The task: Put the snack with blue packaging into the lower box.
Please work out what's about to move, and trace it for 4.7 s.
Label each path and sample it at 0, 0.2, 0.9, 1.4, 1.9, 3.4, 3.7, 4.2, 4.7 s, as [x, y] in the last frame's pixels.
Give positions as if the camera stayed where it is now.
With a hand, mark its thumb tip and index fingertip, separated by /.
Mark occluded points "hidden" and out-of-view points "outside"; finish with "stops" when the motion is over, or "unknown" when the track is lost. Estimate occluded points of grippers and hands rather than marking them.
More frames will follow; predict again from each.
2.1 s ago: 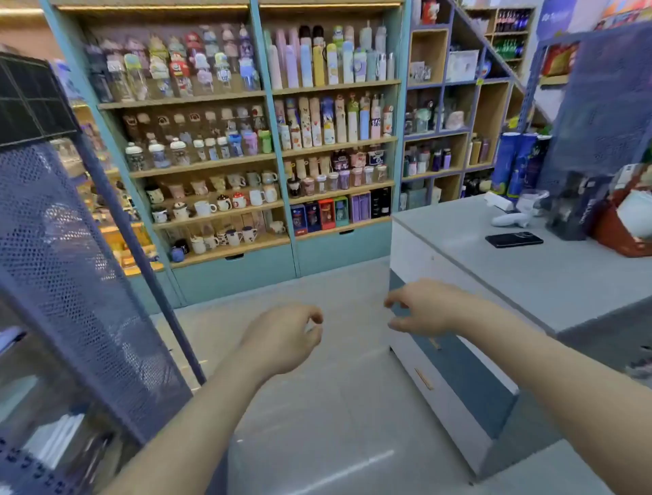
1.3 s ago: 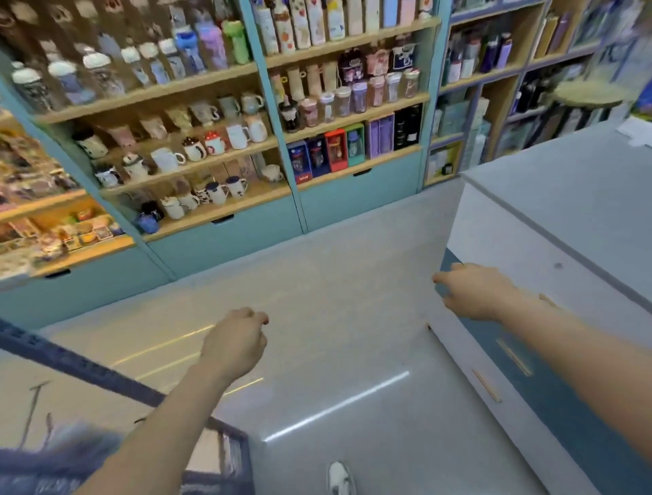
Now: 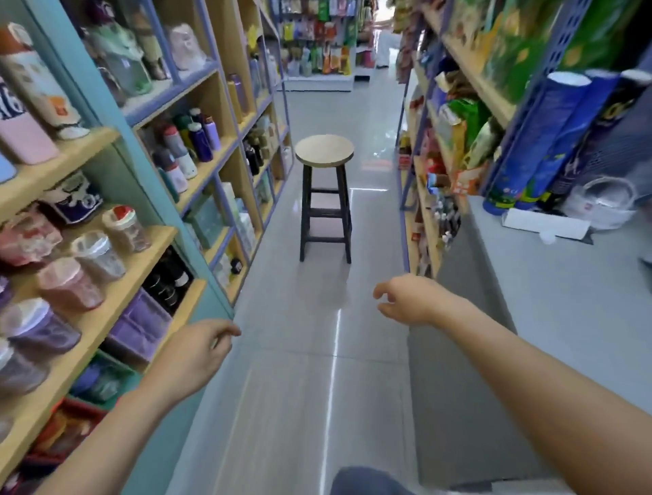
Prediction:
light blue cartoon snack pack: hidden hidden [494, 13] [494, 13] [494, 13] [494, 9] [488, 9] outside [465, 39]
light blue cartoon snack pack: hidden hidden [482, 3] [482, 3] [482, 3] [482, 3] [482, 3] [482, 3] outside
left hand: [225, 337]/[239, 334] [259, 254]/[267, 256] [339, 130]/[345, 134] [388, 79]/[393, 84] [448, 34]/[461, 27] outside/[490, 1] outside [477, 20]/[481, 21] outside
right hand: [377, 304]/[373, 294] [368, 265]/[368, 253] [391, 147]/[396, 147] [420, 94]/[433, 83] [464, 29]/[484, 2] [486, 20]/[490, 20] [485, 15]/[498, 10] outside [469, 24]/[482, 7]

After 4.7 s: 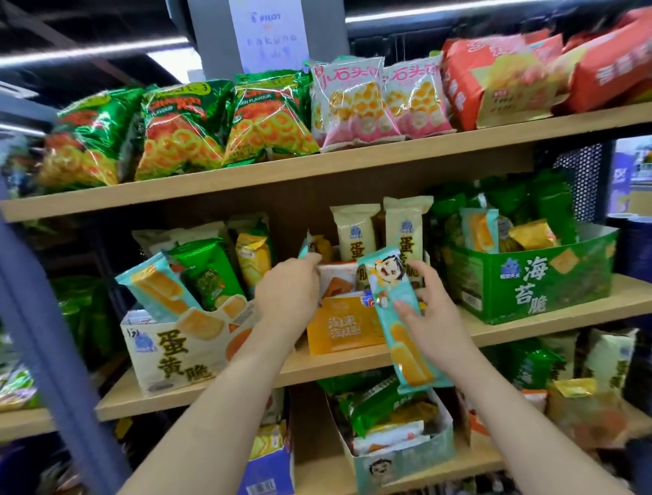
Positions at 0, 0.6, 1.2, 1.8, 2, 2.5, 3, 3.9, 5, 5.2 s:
light blue cartoon snack pack: [401, 318] [390, 355] [437, 461] [470, 478] [462, 446] hidden hidden hidden hidden hidden
light blue cartoon snack pack: [307, 248] [339, 355] [415, 449] [453, 476] [446, 456] [446, 425] [467, 456] [474, 431] [422, 267] [417, 267]
green seaweed snack pack: [379, 401] [379, 401] [379, 401] [379, 401] [390, 388] [404, 435] [403, 442] [437, 457] [394, 315] [394, 315]
yellow snack pack: [410, 413] [410, 413] [410, 413] [410, 413] [410, 413] [410, 413] [410, 413] [383, 400] [290, 228] [302, 243]
left hand: [313, 263]/[316, 245] [308, 307]/[323, 286] [417, 441]/[409, 425] [375, 417]/[362, 386] [373, 418]/[361, 391] [394, 480]/[402, 458] [407, 478]/[391, 443] [365, 427]/[358, 429] [268, 223]/[262, 192] [289, 230]/[286, 202]
right hand: [394, 297]/[400, 261] [376, 329]/[364, 325] [411, 433]/[405, 402] [435, 479]/[443, 448] [441, 475]/[448, 437] [437, 441]/[420, 412] [454, 446]/[478, 418] [432, 429]/[436, 433] [386, 316]/[386, 288] [389, 312]/[386, 289]

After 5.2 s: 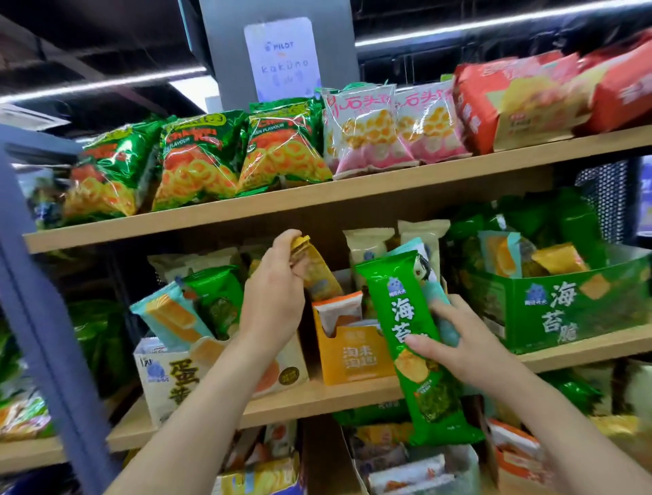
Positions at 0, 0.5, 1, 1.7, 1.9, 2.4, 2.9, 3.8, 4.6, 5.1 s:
light blue cartoon snack pack: [436, 296] [474, 304] [462, 365] [528, 447] outside outside outside [472, 375] [502, 477] [517, 494]
green seaweed snack pack: [413, 347] [434, 321] [422, 333] [491, 413] outside outside [508, 470] [437, 372] [494, 470] outside
yellow snack pack: [316, 270] [343, 289] [332, 278] [332, 278] [332, 278] [332, 278] [332, 278] [332, 278] hidden hidden
yellow snack pack: [383, 434] [383, 434] [383, 434] [383, 434] [383, 434] [410, 433] [386, 417] [332, 290] [331, 282] [331, 282]
left hand: [302, 257]/[300, 229] [340, 281]/[341, 263] [398, 318]/[387, 282] [424, 375]/[449, 355] [399, 444]/[415, 443] [376, 454]/[373, 430] [352, 407]/[340, 379] [335, 268]/[323, 260] [487, 456]/[462, 391] outside
right hand: [407, 344]/[403, 318] [428, 316]/[433, 305] [427, 322]/[416, 311] [466, 355]/[455, 345] [512, 443]/[500, 436] [494, 470]/[487, 468] [496, 449]/[504, 424] [423, 338]/[418, 329] [446, 394]/[439, 370] outside/[531, 431]

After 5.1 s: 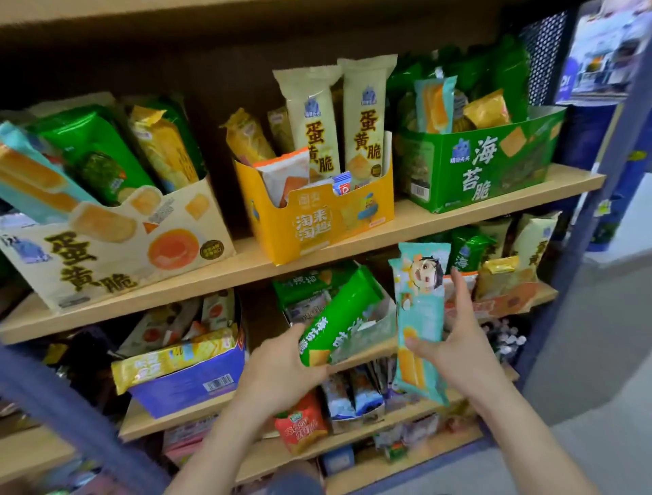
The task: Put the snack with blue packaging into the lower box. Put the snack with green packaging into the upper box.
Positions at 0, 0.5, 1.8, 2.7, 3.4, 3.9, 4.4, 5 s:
light blue cartoon snack pack: [397, 316] hidden [360, 306] [395, 274] stops
light blue cartoon snack pack: [422, 316] [375, 299] [313, 321] [333, 322] [343, 314] stops
green seaweed snack pack: [341, 316] [341, 362] [326, 337] [378, 341] [391, 345] [416, 205] [368, 165] [414, 93]
green seaweed display box: [477, 163] [477, 163] [477, 163] [477, 163] [477, 163] [477, 163] [481, 164] [483, 134]
left hand: [335, 367]/[319, 342] [308, 381]/[319, 342] [316, 374]/[307, 340] [315, 344]/[306, 343] [380, 336]/[377, 315] [440, 214]/[422, 181] [387, 173]/[356, 148] [443, 125]/[412, 69]
right hand: [405, 343]/[439, 270] [392, 320]/[387, 289] [360, 302]/[363, 282] [364, 330]/[376, 309] [388, 306]/[386, 302] [465, 172]/[460, 153] [421, 155]/[425, 130] [448, 74]/[433, 59]

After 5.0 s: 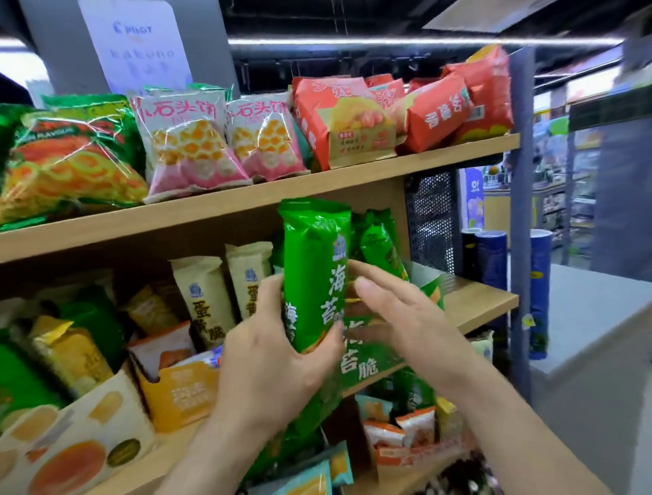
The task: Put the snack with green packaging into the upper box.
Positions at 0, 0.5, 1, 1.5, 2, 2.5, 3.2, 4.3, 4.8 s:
green seaweed snack pack: [314, 306] [463, 176] [434, 224] [413, 248] [405, 255] [399, 263] [392, 253] stops
yellow snack pack: [380, 289] [380, 289] [380, 289] [380, 289] [380, 289] [364, 297] [366, 271] [409, 260] [404, 251]
left hand: [348, 325]/[309, 284] [396, 248]/[376, 211] [389, 224]/[390, 195] [384, 233]/[398, 215] [381, 243]/[382, 228] [363, 286]/[357, 282] [363, 255]/[372, 230] [342, 240]/[338, 244] [349, 258]/[354, 235]
right hand: [340, 289]/[331, 264] [438, 188]/[462, 161] [416, 232]/[440, 191] [394, 262]/[431, 212] [396, 255]/[401, 214] [391, 269]/[388, 225] [351, 281]/[373, 220] [394, 270]/[414, 242] [390, 258]/[405, 241]

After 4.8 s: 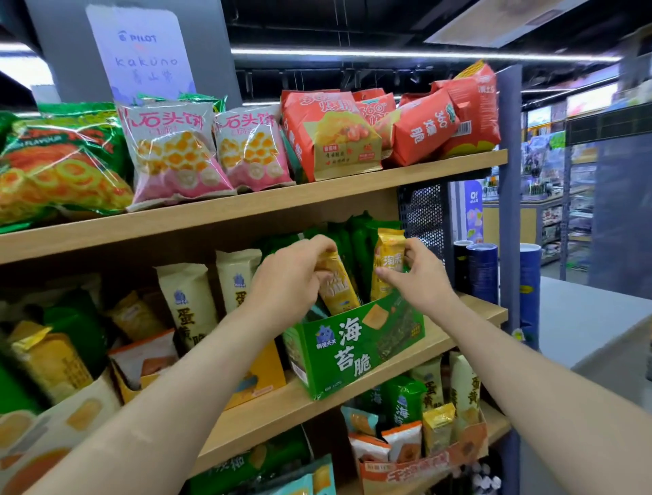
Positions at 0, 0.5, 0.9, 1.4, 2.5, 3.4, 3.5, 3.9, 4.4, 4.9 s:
yellow snack pack: [387, 263] [375, 218] [235, 283] [222, 328] [244, 319] [223, 341] [220, 344] [210, 355] hidden hidden
yellow snack pack: [335, 281] [251, 265] [92, 327] [118, 317] [146, 305] [222, 300] [222, 301] [215, 296] [203, 336] [203, 336]
white and blue biscuit packet: [191, 365] [191, 365] [191, 365] [191, 365] [191, 365] [208, 363] [211, 366] [150, 335] [123, 339] [201, 309]
white and orange snack packet: [145, 357] [145, 357] [145, 357] [145, 357] [145, 357] [145, 357] [145, 357] [154, 357] [165, 358] [176, 358]
left hand: [331, 269]/[336, 246] [212, 240]/[206, 209] [53, 303]/[43, 267] [86, 297]/[85, 263] [156, 299]/[115, 250] [215, 361]/[190, 368] [217, 367]/[194, 363] [122, 293]/[126, 300] [107, 303]/[112, 283] [166, 355]/[158, 343]
right hand: [374, 269]/[390, 252] [363, 223]/[421, 186] [227, 290]/[271, 216] [231, 318]/[235, 287] [225, 384]/[217, 365] [199, 307]/[237, 275] [199, 309]/[236, 278] [206, 316]/[233, 229] [207, 313]/[202, 269] [204, 310]/[203, 298]

